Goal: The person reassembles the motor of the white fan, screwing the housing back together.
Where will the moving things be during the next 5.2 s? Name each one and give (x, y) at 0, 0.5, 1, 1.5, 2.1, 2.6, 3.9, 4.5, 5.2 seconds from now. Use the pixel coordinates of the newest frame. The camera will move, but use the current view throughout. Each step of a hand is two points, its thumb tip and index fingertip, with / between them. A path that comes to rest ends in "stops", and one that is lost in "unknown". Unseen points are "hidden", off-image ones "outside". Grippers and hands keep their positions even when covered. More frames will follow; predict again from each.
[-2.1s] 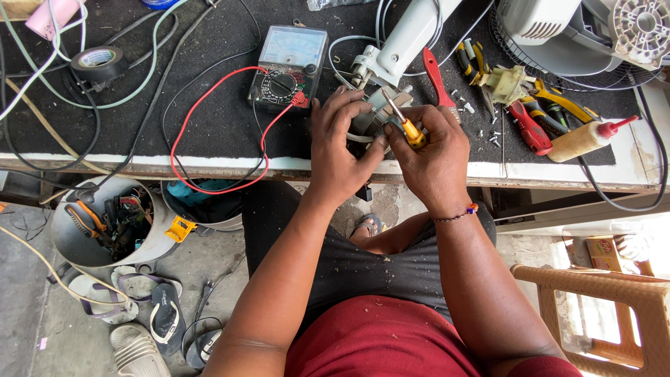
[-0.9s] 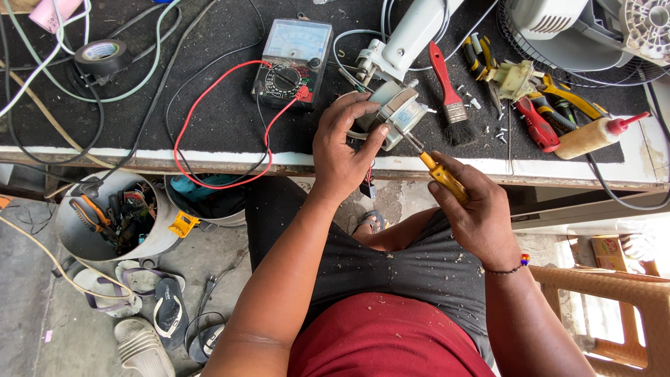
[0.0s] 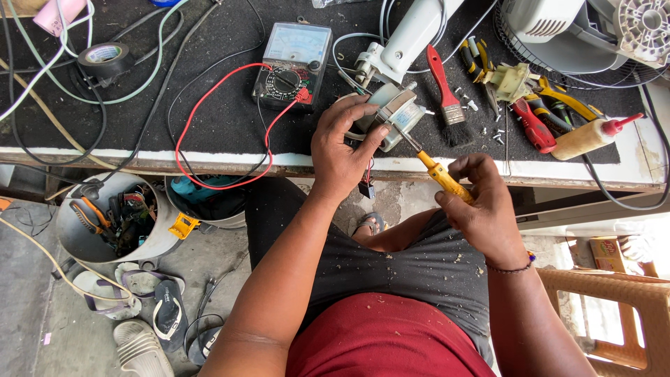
yellow-handled screwdriver: (437, 171) (447, 169) (454, 165) (451, 168) (446, 170) (448, 172) (444, 169) stops
left hand: (388, 125)/(376, 108) (389, 126)/(376, 109) (390, 125)/(376, 107) (389, 126)/(377, 108) (388, 129)/(376, 110) (387, 129)/(376, 111) (386, 130)/(375, 112) (388, 132)/(376, 110) (386, 134)/(365, 117)
right hand: (439, 197)/(452, 169) (459, 197)/(476, 178) (485, 183)/(483, 168) (468, 189)/(482, 173) (473, 188)/(471, 182) (457, 193)/(478, 176) (479, 191)/(480, 172) (453, 198)/(477, 178) (455, 199)/(472, 179)

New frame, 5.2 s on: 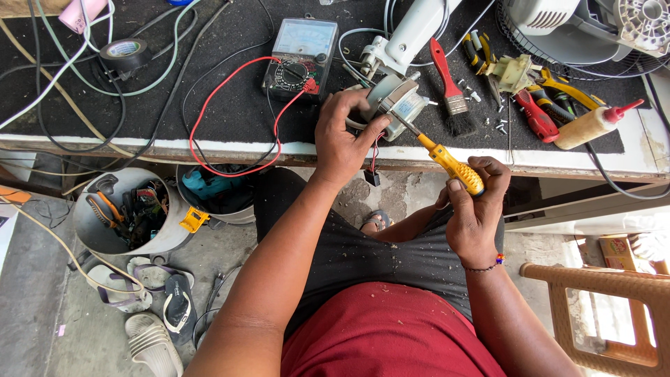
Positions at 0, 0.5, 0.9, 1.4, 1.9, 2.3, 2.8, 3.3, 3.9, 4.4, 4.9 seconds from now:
yellow-handled screwdriver: (443, 157) (442, 156) (442, 156) (441, 157) (437, 154) (441, 154) (441, 155) (428, 138) stops
left hand: (389, 120)/(369, 103) (391, 119)/(368, 94) (390, 118)/(368, 107) (391, 117)/(370, 83) (389, 116)/(380, 95) (387, 115)/(379, 95) (389, 116)/(382, 95) (402, 131)/(381, 91) (404, 127)/(378, 90) stops
right hand: (456, 182)/(473, 162) (456, 181)/(475, 161) (455, 184)/(474, 161) (457, 184)/(475, 161) (482, 171)/(454, 175) (457, 176)/(468, 163) (453, 173)/(460, 155) (438, 162)/(429, 130) (439, 153)/(421, 134) (432, 153)/(424, 124) (430, 150)/(419, 132)

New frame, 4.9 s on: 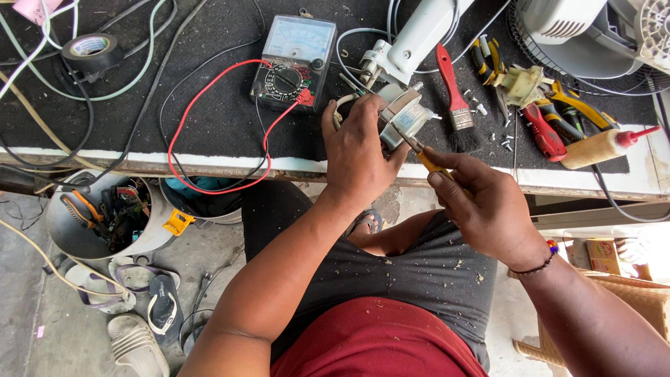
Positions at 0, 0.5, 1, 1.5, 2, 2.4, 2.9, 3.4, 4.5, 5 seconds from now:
silver fan motor: (401, 114) (402, 115) (400, 116) (415, 101) (418, 116) (415, 137) (409, 129) (388, 136) (373, 123) (372, 123)
yellow-handled screwdriver: (431, 164) (430, 169) (506, 170) (468, 131) (469, 131) (466, 135) (459, 141) (437, 148) (488, 118) (488, 118)
left hand: (405, 145)/(384, 107) (402, 151)/(384, 107) (406, 150)/(388, 104) (424, 93)/(412, 54) (413, 128)/(416, 72) (390, 182)/(414, 93) (379, 181)/(370, 200) (374, 146)/(359, 136) (371, 141)/(363, 89) (371, 142)/(367, 85)
right hand: (435, 178)/(423, 155) (437, 179)/(425, 160) (486, 169)/(485, 154) (446, 133)/(453, 119) (434, 152)/(449, 108) (424, 174)/(443, 115) (415, 169)/(440, 125) (389, 175)/(419, 122) (523, 119)/(542, 115) (508, 84)/(517, 58)

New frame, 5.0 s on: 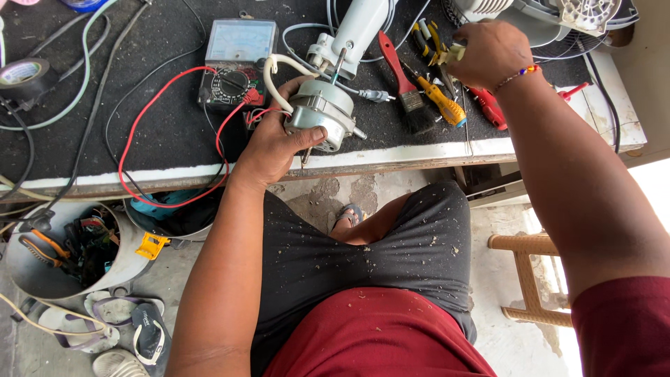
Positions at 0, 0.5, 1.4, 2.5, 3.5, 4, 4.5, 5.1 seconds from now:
silver fan motor: (321, 114) (321, 113) (322, 113) (312, 111) (304, 100) (340, 106) (355, 105) (348, 104)
yellow and black needle-nose pliers: (434, 52) (434, 52) (447, 36) (505, 164) (410, 187) (466, 170) (433, 150) (431, 172)
cream plastic gearbox: (456, 53) (436, 31) (374, 73) stops
left hand: (322, 132)/(311, 78) (322, 130)/(311, 80) (319, 131)/(311, 78) (281, 105)/(305, 88) (266, 91)/(306, 86) (326, 114)/(330, 103) (345, 128)/(338, 102) (332, 122)/(329, 106)
right hand: (448, 62)/(454, 37) (418, 48)/(428, 26) (445, 36)/(445, 48) (479, 169)/(473, 146) (414, 211)/(419, 178) (440, 222)/(445, 181) (410, 188)/(444, 162) (427, 192)/(465, 165)

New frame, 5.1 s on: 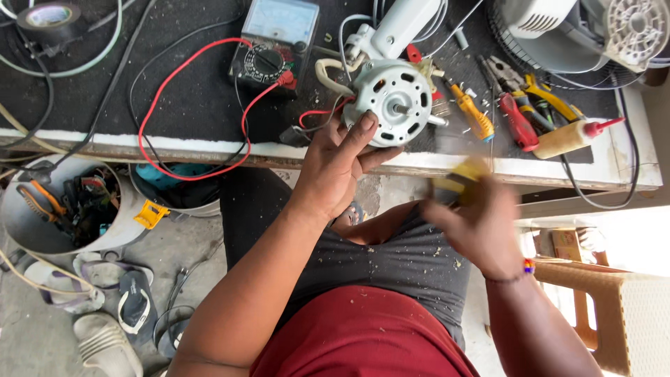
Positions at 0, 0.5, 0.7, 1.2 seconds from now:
silver fan motor: (389, 102) (395, 101) (396, 102) (399, 114)
yellow and black needle-nose pliers: (459, 183) (487, 246) (466, 219) (570, 234)
left hand: (372, 117)/(367, 100) (355, 112)/(369, 93) (352, 113)/(370, 93) (361, 124)/(364, 99)
right hand: (448, 202)/(493, 180) (436, 229)/(472, 216) (430, 228)/(466, 208) (470, 207)/(514, 197)

